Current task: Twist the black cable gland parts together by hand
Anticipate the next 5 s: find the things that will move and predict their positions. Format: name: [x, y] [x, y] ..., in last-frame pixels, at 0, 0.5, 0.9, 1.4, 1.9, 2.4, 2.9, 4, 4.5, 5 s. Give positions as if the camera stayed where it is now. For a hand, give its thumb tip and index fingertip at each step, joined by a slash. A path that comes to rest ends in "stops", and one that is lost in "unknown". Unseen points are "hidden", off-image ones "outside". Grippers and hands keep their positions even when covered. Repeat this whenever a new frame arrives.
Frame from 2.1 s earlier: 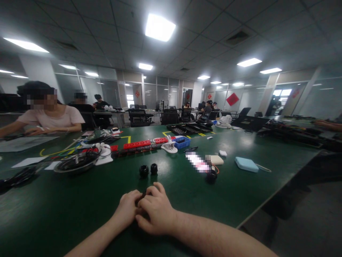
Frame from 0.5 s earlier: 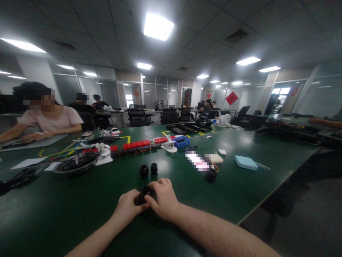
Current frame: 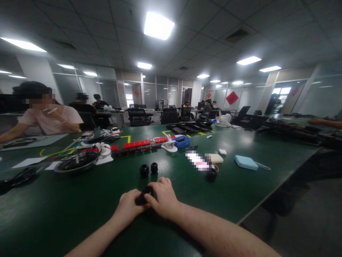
black cable gland: [144, 196] [145, 197] [145, 197] [145, 197] [144, 200] [141, 205] [140, 201] [143, 195] [145, 199] [146, 199]
left hand: [149, 203]/[143, 203] [148, 203]/[144, 203] [148, 203]/[145, 203] [147, 203]/[145, 203] [144, 203]/[145, 200] [145, 203]/[144, 202] [142, 202]/[144, 201] [146, 201]/[142, 200] [146, 204]/[144, 203] [146, 205]/[145, 203]
right hand: [146, 196]/[148, 188] [143, 199]/[146, 190] [144, 199]/[146, 188] [141, 201]/[144, 192] [137, 208]/[142, 197] [134, 220]/[140, 202] [137, 221]/[141, 209] [146, 199]/[147, 187] [142, 201]/[146, 192] [142, 203]/[146, 192]

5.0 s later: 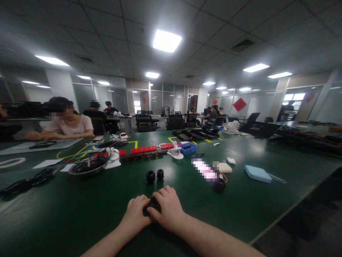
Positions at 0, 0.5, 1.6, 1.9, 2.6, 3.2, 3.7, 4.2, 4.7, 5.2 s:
black cable gland: [152, 206] [152, 208] [151, 208] [150, 209] [148, 216] [149, 203] [150, 203] [150, 203] [151, 206] [152, 208]
right hand: [149, 210]/[153, 200] [151, 211]/[152, 201] [151, 211]/[152, 203] [146, 214]/[150, 208] [143, 224]/[147, 214] [147, 223]/[153, 217] [152, 211]/[154, 200] [146, 219]/[153, 193] [146, 217]/[152, 200] [149, 218]/[153, 204]

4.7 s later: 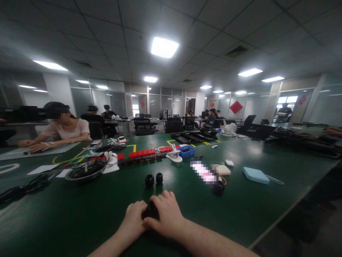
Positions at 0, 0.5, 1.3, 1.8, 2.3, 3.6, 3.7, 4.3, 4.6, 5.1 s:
black cable gland: [150, 211] [151, 214] [151, 215] [147, 218] [146, 211] [149, 208] [149, 208] [151, 211] stops
right hand: [145, 222]/[151, 205] [148, 224]/[152, 209] [150, 220]/[150, 212] [143, 234]/[146, 215] [143, 238]/[148, 223] [152, 208]/[159, 205] [150, 210]/[158, 205] [147, 215]/[154, 205] [148, 215]/[153, 205] [150, 216]/[151, 205]

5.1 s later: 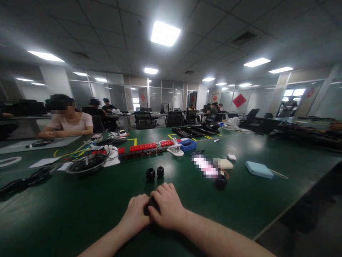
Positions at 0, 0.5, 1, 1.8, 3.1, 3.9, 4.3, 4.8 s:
left hand: [153, 213]/[152, 209] [152, 214]/[152, 208] [153, 215]/[152, 209] [150, 211]/[152, 209] [149, 207]/[148, 207] [153, 208]/[149, 206] stops
right hand: [151, 210]/[152, 199] [151, 212]/[152, 202] [150, 211]/[152, 202] [146, 218]/[150, 206] [151, 215]/[155, 212] [153, 206]/[156, 199] [153, 204]/[156, 195] [153, 203]/[156, 196]

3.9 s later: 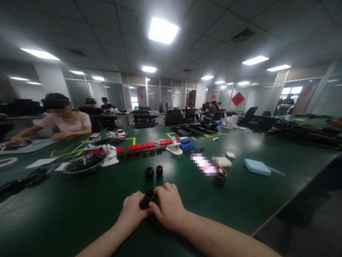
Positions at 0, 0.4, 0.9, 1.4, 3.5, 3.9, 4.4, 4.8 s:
black cable gland: [148, 199] [149, 200] [150, 200] [151, 203] [149, 208] [146, 213] [147, 200] [148, 199]
right hand: [152, 204]/[155, 197] [152, 203]/[154, 194] [152, 201]/[154, 194] [150, 205]/[153, 196] [143, 217]/[149, 207] [140, 229]/[147, 216] [143, 227]/[149, 217] [147, 220]/[152, 214]

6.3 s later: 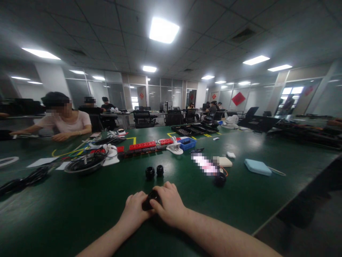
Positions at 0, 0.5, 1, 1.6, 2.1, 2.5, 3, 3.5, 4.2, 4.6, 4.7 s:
black cable gland: [151, 200] [152, 203] [152, 204] [152, 203] [153, 201] [152, 201] [149, 207] [146, 205] [150, 198] stops
right hand: [152, 202]/[153, 192] [150, 205]/[151, 197] [148, 211]/[150, 200] [151, 204]/[150, 196] [150, 204]/[152, 195] [150, 202]/[152, 196] [141, 216]/[149, 205] [140, 224]/[149, 214] [150, 214]/[155, 212] [155, 203]/[159, 201] [155, 202]/[159, 199]

